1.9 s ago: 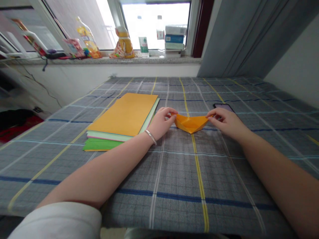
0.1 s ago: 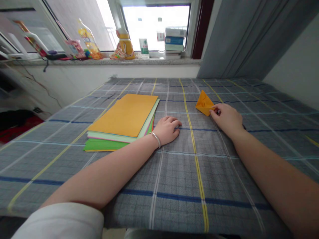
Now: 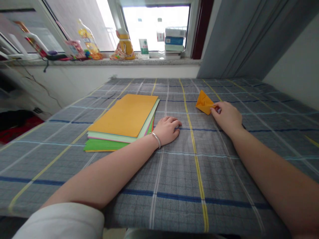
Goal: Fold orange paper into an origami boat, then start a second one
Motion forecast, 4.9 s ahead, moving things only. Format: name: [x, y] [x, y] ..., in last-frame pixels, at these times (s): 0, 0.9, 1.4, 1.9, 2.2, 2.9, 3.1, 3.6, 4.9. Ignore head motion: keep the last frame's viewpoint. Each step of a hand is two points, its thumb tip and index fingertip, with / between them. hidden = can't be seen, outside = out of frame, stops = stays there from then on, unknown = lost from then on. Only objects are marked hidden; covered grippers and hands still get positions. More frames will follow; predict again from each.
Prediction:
orange paper sheet: [127, 115] [127, 115] [124, 114] [121, 113] [124, 114] [154, 124] [157, 124] [174, 133] [184, 120]
left hand: [178, 130]/[181, 126] [178, 130]/[181, 126] [154, 117]/[147, 112] [148, 115]/[142, 116] [144, 113]/[143, 115] [181, 133]/[176, 135] [185, 135]/[179, 137] [170, 127]/[169, 119] [163, 113]/[163, 114]
right hand: [212, 109]/[212, 109] [209, 110]/[212, 103] [199, 123]/[197, 122] [194, 130]/[191, 129] [194, 129]/[191, 129] [187, 133]/[182, 128] [187, 133]/[185, 132] [202, 132]/[200, 135] [201, 124]/[201, 128]

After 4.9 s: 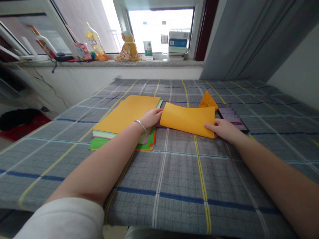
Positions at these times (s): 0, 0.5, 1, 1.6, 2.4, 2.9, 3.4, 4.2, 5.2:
orange paper sheet: [187, 121] [187, 121] [187, 123] [188, 126] [190, 132] [191, 133] stops
left hand: [166, 114]/[166, 115] [169, 114]/[166, 108] unknown
right hand: [204, 125]/[204, 129] [205, 125]/[208, 127] [206, 123]/[208, 118] [206, 120]/[207, 113] [207, 124]/[206, 118] [207, 125]/[206, 118] [209, 123]/[207, 116] [210, 121]/[208, 118] [208, 123]/[207, 121]

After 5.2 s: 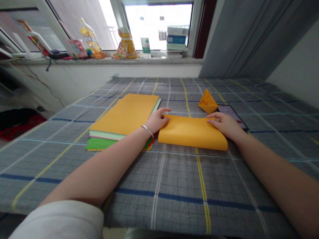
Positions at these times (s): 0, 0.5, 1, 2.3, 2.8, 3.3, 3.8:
left hand: [169, 120]/[171, 114] [168, 121]/[172, 119] [167, 119]/[172, 117] [183, 127]/[179, 120] [185, 128]/[180, 121] [185, 129]/[188, 124] [193, 142]/[191, 123]

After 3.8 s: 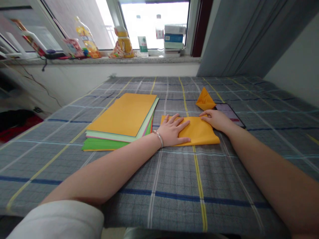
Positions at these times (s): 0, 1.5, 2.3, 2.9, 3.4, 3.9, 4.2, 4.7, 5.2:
orange paper sheet: [190, 131] [192, 132] [190, 132] [188, 132] [186, 132] [186, 132] [187, 132] [188, 130] [186, 125]
left hand: [191, 140]/[189, 122] [201, 147]/[194, 125] [197, 146]/[193, 123] [183, 149]/[184, 124] [164, 149]/[171, 122] [157, 149]/[170, 122] [156, 149]/[169, 122] [174, 148]/[185, 131] [181, 136]/[185, 133]
right hand: [202, 118]/[200, 117] [202, 117]/[200, 115] [196, 142]/[199, 143] [199, 148]/[202, 141] [210, 148]/[211, 140] [217, 149]/[215, 140] [220, 148]/[217, 141] [206, 145]/[200, 141] [196, 135]/[195, 136]

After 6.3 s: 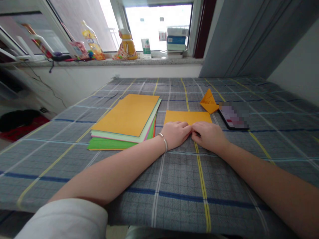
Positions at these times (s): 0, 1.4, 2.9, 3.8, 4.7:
orange paper sheet: [188, 118] [181, 117] [191, 121] stops
left hand: [190, 133]/[187, 132] [181, 128]/[180, 129] [181, 131]/[181, 130] [178, 126]/[178, 126] [165, 122]/[168, 120]
right hand: [194, 131]/[195, 135] [206, 127]/[205, 126] [198, 133]/[200, 136] [200, 133]/[202, 136] [206, 132]/[208, 134]

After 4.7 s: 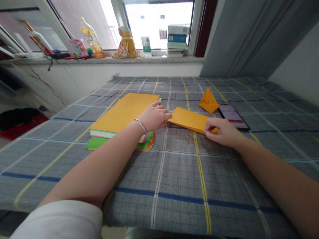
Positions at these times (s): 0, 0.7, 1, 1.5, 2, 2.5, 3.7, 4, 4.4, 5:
orange paper sheet: [192, 121] [191, 124] [193, 125] [192, 124] [191, 122] [192, 129] [194, 124] [194, 124] [194, 125] [196, 130]
left hand: [165, 122]/[168, 120] [169, 123]/[167, 121] [170, 123]/[165, 121] [171, 124]/[168, 119] [176, 119]/[178, 117] [184, 121]/[185, 117] unknown
right hand: [207, 132]/[208, 134] [205, 139]/[200, 136] [215, 138]/[206, 133] [211, 128]/[206, 129] [201, 130]/[200, 131] [199, 127]/[200, 129] [206, 118]/[204, 109] [206, 119]/[203, 109] [206, 119]/[203, 113] [204, 123]/[199, 118]

